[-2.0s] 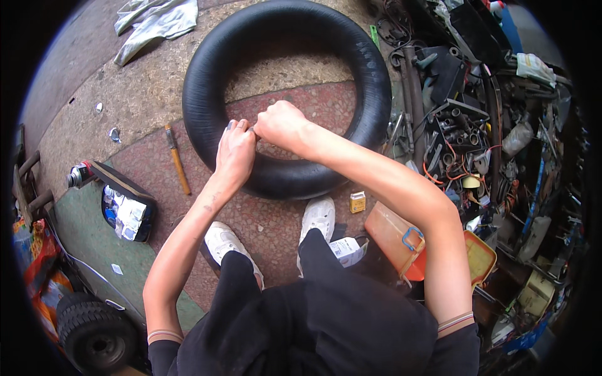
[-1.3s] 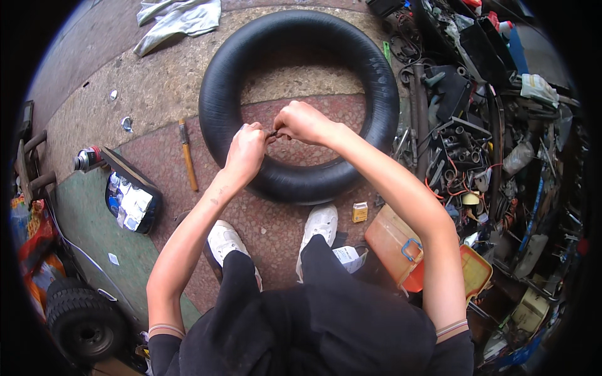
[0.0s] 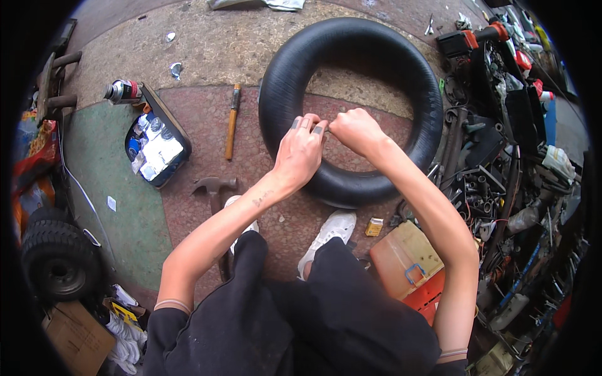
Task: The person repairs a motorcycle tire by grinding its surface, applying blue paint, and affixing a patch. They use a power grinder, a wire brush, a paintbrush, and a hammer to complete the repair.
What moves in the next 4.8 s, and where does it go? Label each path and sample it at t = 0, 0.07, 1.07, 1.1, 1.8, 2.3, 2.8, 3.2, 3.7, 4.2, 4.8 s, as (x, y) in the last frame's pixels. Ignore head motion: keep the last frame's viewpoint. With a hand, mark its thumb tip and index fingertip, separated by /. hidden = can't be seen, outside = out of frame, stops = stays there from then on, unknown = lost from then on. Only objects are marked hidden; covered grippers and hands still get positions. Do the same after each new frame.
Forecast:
small metal valve tool: (327, 129) (328, 130) (328, 131) (328, 131) (333, 128) (332, 128) (331, 129) (346, 124) (363, 126) (293, 178) hidden
left hand: (318, 140)/(321, 128) (318, 149)/(321, 135) (324, 129)/(320, 132) (324, 130)/(320, 132) (321, 129)/(320, 129) (319, 128)/(321, 127) (316, 133)/(319, 126) (319, 131)/(320, 126) (341, 127)/(336, 125) (279, 175)/(282, 170) (223, 165)/(211, 159)
right hand: (338, 131)/(341, 132) (337, 130)/(341, 131) (336, 133)/(341, 135) (336, 133)/(340, 135) (342, 133)/(346, 135) (342, 132)/(344, 133) (341, 123)/(342, 122) (358, 119)/(359, 117) (370, 126)/(376, 122) (294, 185)/(301, 178) (304, 108)/(322, 102)

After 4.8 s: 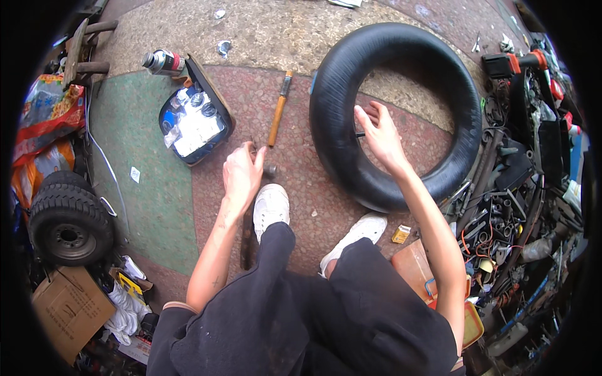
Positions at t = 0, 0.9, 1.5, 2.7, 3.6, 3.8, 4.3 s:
black rubber inner tube: (332, 113) (468, 97) (523, 102) (555, 174) (542, 180) (549, 185) (586, 201)
left hand: (264, 150)/(251, 143) (328, 107)/(339, 105) (345, 133)/(357, 126) (175, 118)/(170, 110) (187, 142)/(185, 140) (191, 140)/(189, 136) (191, 142)/(190, 136)
right hand: (358, 106)/(372, 102) (528, 92)/(459, 57) unknown

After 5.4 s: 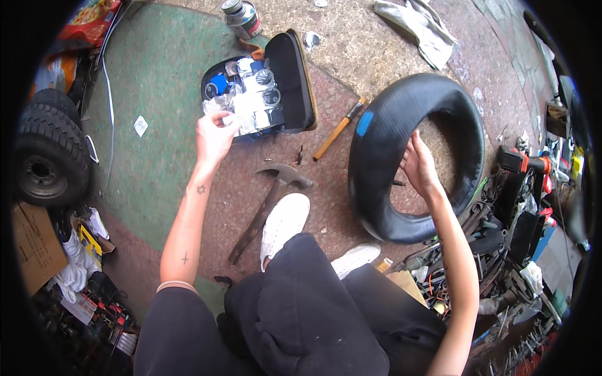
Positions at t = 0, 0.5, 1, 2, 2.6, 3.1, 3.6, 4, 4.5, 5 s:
silver foil sheet of patches: (252, 113) (253, 111) (249, 110) (246, 104) (247, 104) (252, 106) (251, 104) (261, 126) (267, 134) (274, 139)
left hand: (237, 120)/(231, 116) (240, 121)/(232, 116) (236, 124)/(237, 118) (233, 121)/(232, 120) (232, 127)/(231, 122) (240, 118)/(236, 109) (224, 117)/(221, 103) (250, 103)/(249, 95) (252, 107)/(252, 103) (262, 100)/(266, 100)
right hand: (416, 130)/(395, 126) (415, 123)/(414, 120) (246, 137)/(240, 111) (246, 121)/(243, 116) (247, 124)/(239, 113) (255, 122)/(247, 82) (258, 95)/(263, 86) (262, 101)/(264, 89) (265, 109)/(264, 100) (277, 106)/(277, 98)

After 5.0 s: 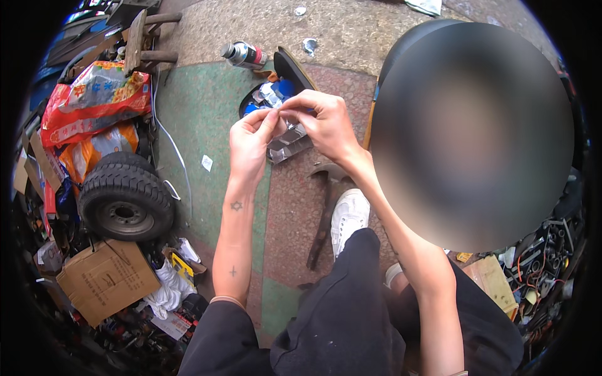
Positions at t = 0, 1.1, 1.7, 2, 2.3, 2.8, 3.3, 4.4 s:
silver foil sheet of patches: (288, 141) (286, 140) (290, 146) (291, 148) (274, 142) (275, 133) stops
orange-edged tire patch: hidden (290, 117) (290, 111) (294, 115) (313, 75) (299, 119) (316, 146) (319, 140)
left hand: (275, 113)/(281, 113) (279, 123)/(274, 111) (284, 125)/(276, 103) (294, 133)/(279, 100) (268, 131)/(254, 111) (293, 123)/(287, 108) (309, 140)/(313, 139) (309, 142)/(309, 140)
right hand: (284, 114)/(283, 107) (291, 123)/(287, 114) (292, 119)/(289, 110) (291, 119)/(292, 114) (302, 83)/(303, 75) (303, 125)/(301, 116) (323, 151)/(328, 147) (320, 142)/(330, 132)

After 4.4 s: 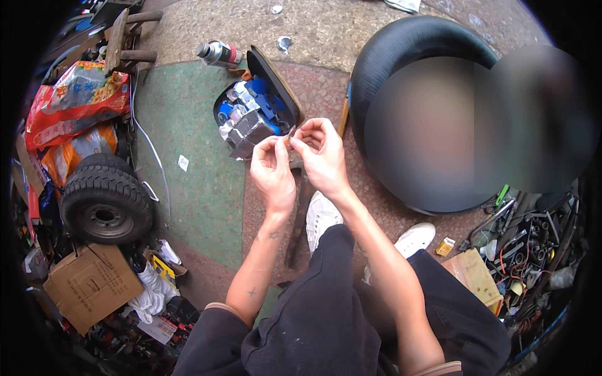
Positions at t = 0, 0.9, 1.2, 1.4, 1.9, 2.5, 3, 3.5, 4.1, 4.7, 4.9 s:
black rubber inner tube: (367, 105) (367, 105) (367, 105) (367, 105) (367, 105) (378, 116) (492, 116) hidden (582, 201) (577, 206) (578, 206)
orange-edged tire patch: (291, 137) (307, 156) (305, 165) (281, 162) (279, 164) (304, 165) (324, 138) (311, 70) hidden hidden hidden
small silver foil backing: hidden (315, 161) (317, 171) (331, 171) (287, 149) stops
left hand: (280, 139)/(281, 137) (295, 149)/(298, 149) (294, 156)/(299, 157) (272, 156)/(276, 155) (266, 167)/(269, 163) (294, 169)/(296, 165) (310, 142)/(312, 136) (275, 67)/(286, 60) unknown
right hand: (291, 139)/(301, 129) (321, 160)/(330, 158) (323, 172)/(332, 169) (336, 174)/(344, 172) (318, 139)/(319, 132) (385, 66)/(387, 83) (542, 86)/(495, 78) unknown

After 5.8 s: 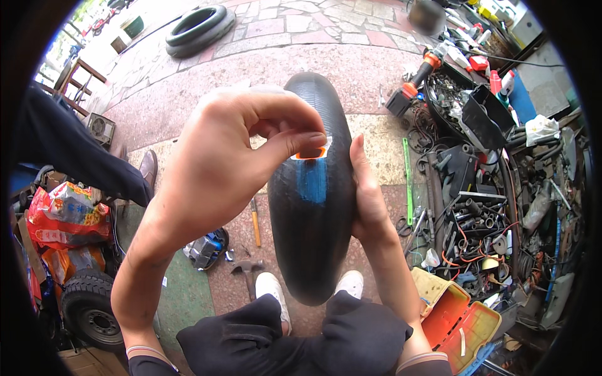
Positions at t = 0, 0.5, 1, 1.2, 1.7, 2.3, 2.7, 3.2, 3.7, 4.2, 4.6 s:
black rubber inner tube: (312, 191) (314, 193) (312, 193) (311, 189) (305, 189) (323, 201) (329, 205) (335, 208) (308, 207) (338, 196) (323, 210)
orange-edged tire patch: (312, 151) (325, 161) (315, 173) (311, 177) (299, 198) (326, 239) (335, 246) (336, 244) (306, 235) (345, 217) (326, 208)
left hand: (309, 140)/(314, 134) (305, 160)/(314, 152) (292, 205)/(312, 183) (290, 212)/(312, 191) (276, 223)/(253, 164) (292, 214)/(292, 178) (300, 227)/(296, 186) (319, 238)/(299, 193) (311, 230)/(303, 189) (343, 215)/(337, 183) (323, 206)/(317, 176)
right hand: (359, 132)/(304, 137) (365, 132)/(306, 139) (360, 135)/(302, 143) (357, 137)/(299, 146) (354, 150)/(301, 157) (331, 241)/(350, 176) (321, 251)/(352, 185) (328, 244)/(347, 204) (304, 241)/(318, 195) (337, 227)/(343, 203) (317, 216)/(324, 189)

